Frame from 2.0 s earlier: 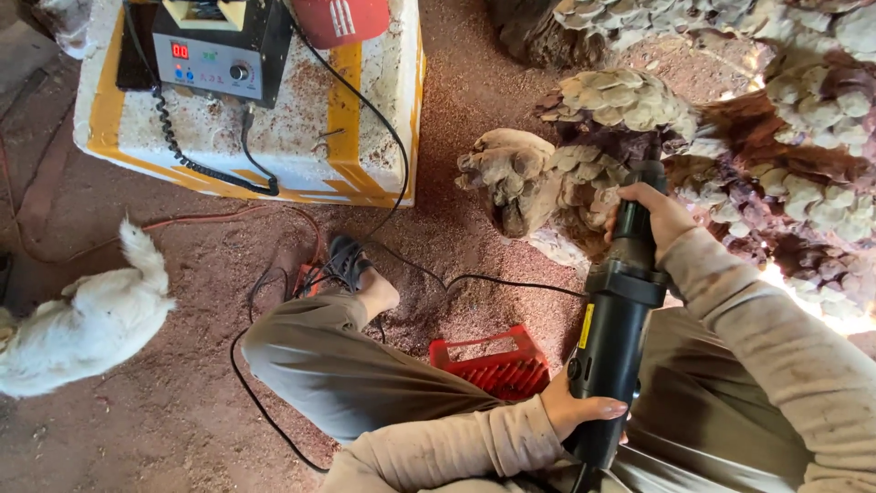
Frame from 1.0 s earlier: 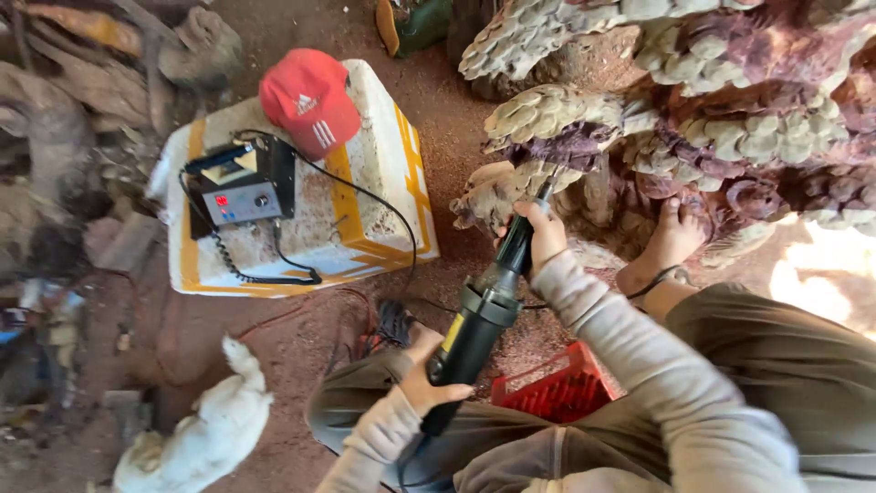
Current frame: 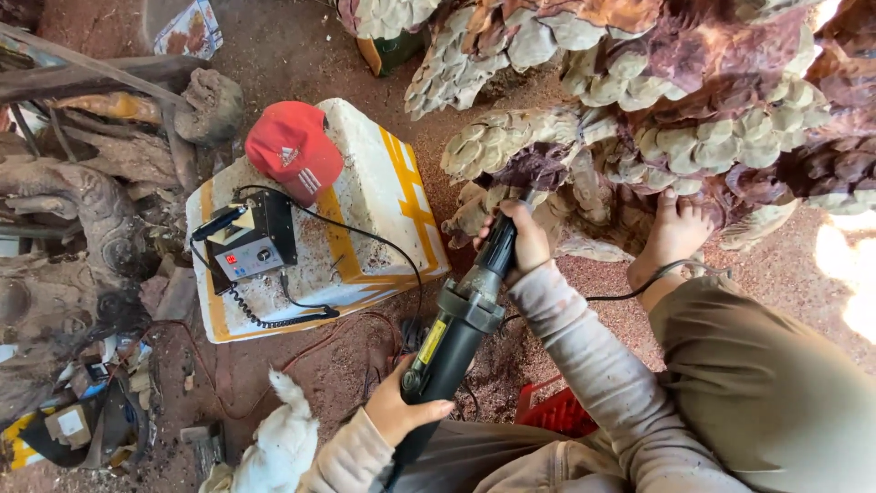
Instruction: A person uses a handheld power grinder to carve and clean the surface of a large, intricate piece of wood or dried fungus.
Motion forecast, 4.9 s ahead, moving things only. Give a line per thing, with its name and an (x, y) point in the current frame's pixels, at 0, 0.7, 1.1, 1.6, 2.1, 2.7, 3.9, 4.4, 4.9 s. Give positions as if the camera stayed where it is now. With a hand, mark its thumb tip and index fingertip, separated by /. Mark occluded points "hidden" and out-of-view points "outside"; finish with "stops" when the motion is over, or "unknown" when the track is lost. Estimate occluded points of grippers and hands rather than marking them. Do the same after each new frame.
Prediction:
black handheld power grinder: (463, 326) (471, 332) (474, 326) (468, 330) (471, 326) (472, 312) (473, 324) (479, 327) (484, 328)
left hand: (451, 408)/(440, 364) (468, 420)/(448, 376) (469, 415)/(445, 367) (467, 422)/(443, 371) (460, 416)/(433, 360) (455, 401)/(428, 342) (465, 410)/(433, 354) (478, 407)/(445, 357) (486, 419)/(444, 349)

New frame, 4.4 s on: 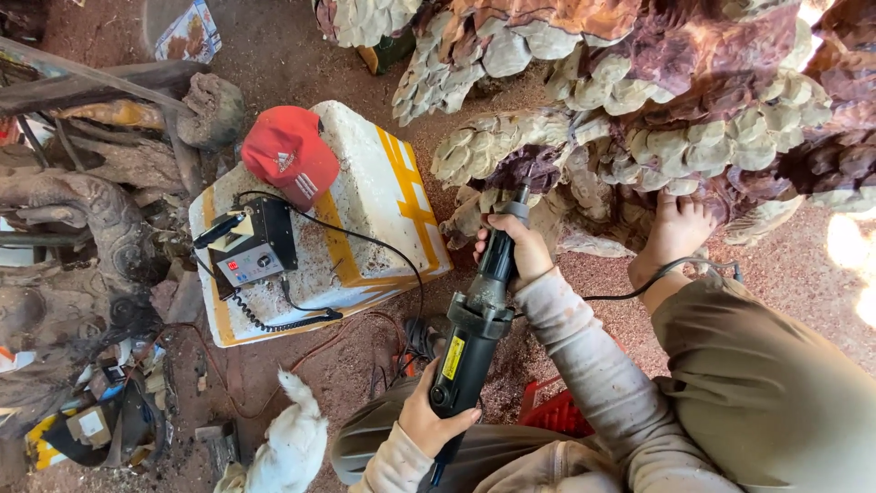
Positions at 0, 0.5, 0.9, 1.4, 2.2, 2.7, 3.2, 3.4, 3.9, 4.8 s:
black handheld power grinder: (476, 329) (480, 331) (476, 322) (472, 317) (489, 349) (513, 361) (553, 353) (523, 345) (520, 326) (518, 327)
left hand: (476, 409)/(445, 358) (483, 422)/(442, 351) (472, 419)/(436, 356) (467, 415)/(430, 352) (501, 434)/(463, 379) (530, 433)/(538, 396) (557, 428)/(589, 406) (526, 411)/(558, 385) (525, 395)/(555, 375) (518, 392)/(550, 370)
right hand: (489, 223)/(493, 223) (485, 218)/(489, 220) (492, 202)/(492, 206) (490, 199)/(489, 201) (484, 231)/(488, 233) (470, 257)/(482, 257) (512, 246)/(533, 246) (478, 240)/(501, 229) (479, 221)/(495, 220) (478, 221)/(499, 217)

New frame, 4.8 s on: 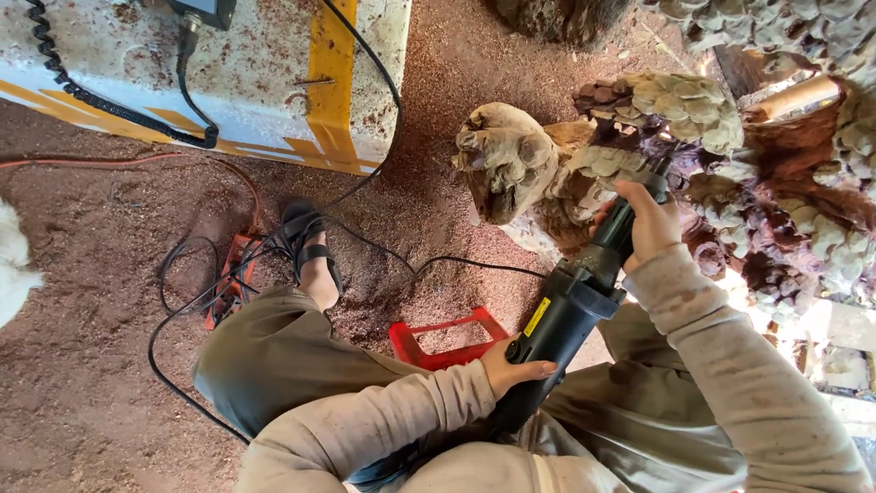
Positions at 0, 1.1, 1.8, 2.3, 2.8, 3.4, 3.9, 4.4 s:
black handheld power grinder: (575, 304) (591, 300) (586, 309) (580, 299) (585, 296) (573, 297) (564, 276) (556, 284)
left hand: (552, 367)/(551, 348) (581, 371)/(576, 353) (574, 382)/(571, 364) (569, 366)/(572, 359) (575, 363)/(576, 359) (561, 363)/(565, 355) (549, 340)/(551, 343) (535, 349)/(535, 340)
right hand: (612, 183)/(622, 192) (615, 172)/(620, 183) (607, 183)/(619, 190) (598, 173)/(640, 180) (596, 167)/(617, 178) (583, 171)/(611, 177) (585, 154)/(591, 169) (581, 164)/(599, 174)

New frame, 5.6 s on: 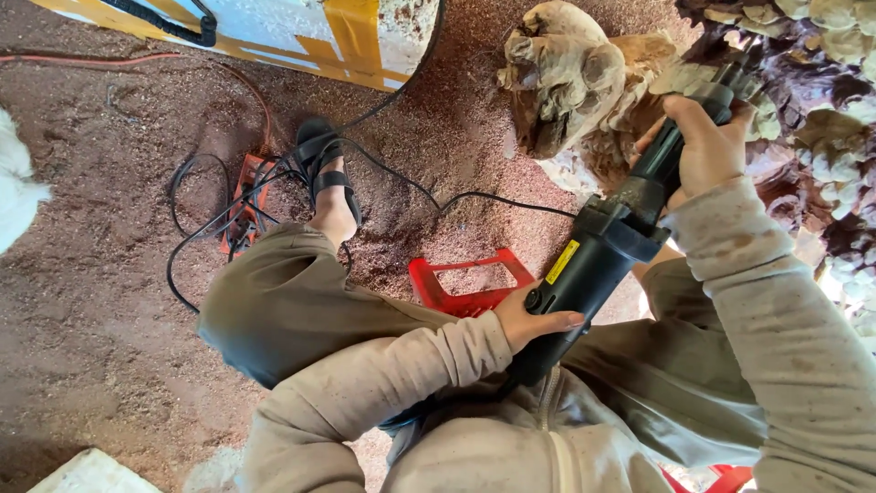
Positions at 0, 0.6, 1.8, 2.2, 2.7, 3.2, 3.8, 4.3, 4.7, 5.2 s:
black handheld power grinder: (610, 244) (611, 237) (517, 209) (533, 199) (528, 183) (540, 173) (546, 161) (550, 155) (558, 140) (553, 142)
left hand: (580, 318)/(577, 297) (581, 312)/(577, 295) (475, 267)/(458, 261) (488, 257)/(466, 250) (467, 234)/(450, 222) (499, 234)/(472, 227) (498, 213)/(473, 209) (489, 202)/(487, 199) (499, 171)/(487, 190) (487, 184)/(477, 186)
right hand: (667, 101)/(706, 105) (661, 94)/(707, 93) (628, 91)/(619, 97) (655, 80)/(644, 93) (661, 71)/(653, 80) (665, 65)/(652, 73) (668, 54)/(655, 67) (681, 51)/(665, 60) (690, 44)/(673, 56) (684, 44)/(667, 53)

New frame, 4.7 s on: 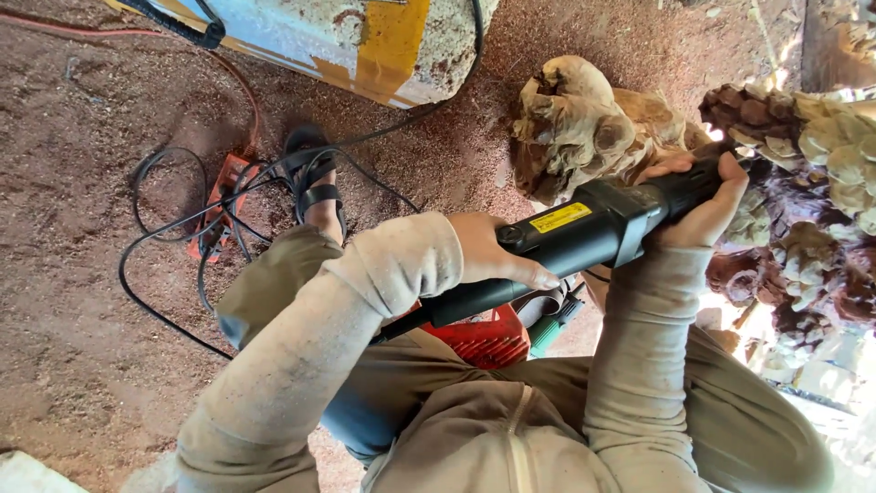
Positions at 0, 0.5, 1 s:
left hand: (554, 282)/(521, 272) (535, 285)/(507, 261) (554, 282)/(523, 262)

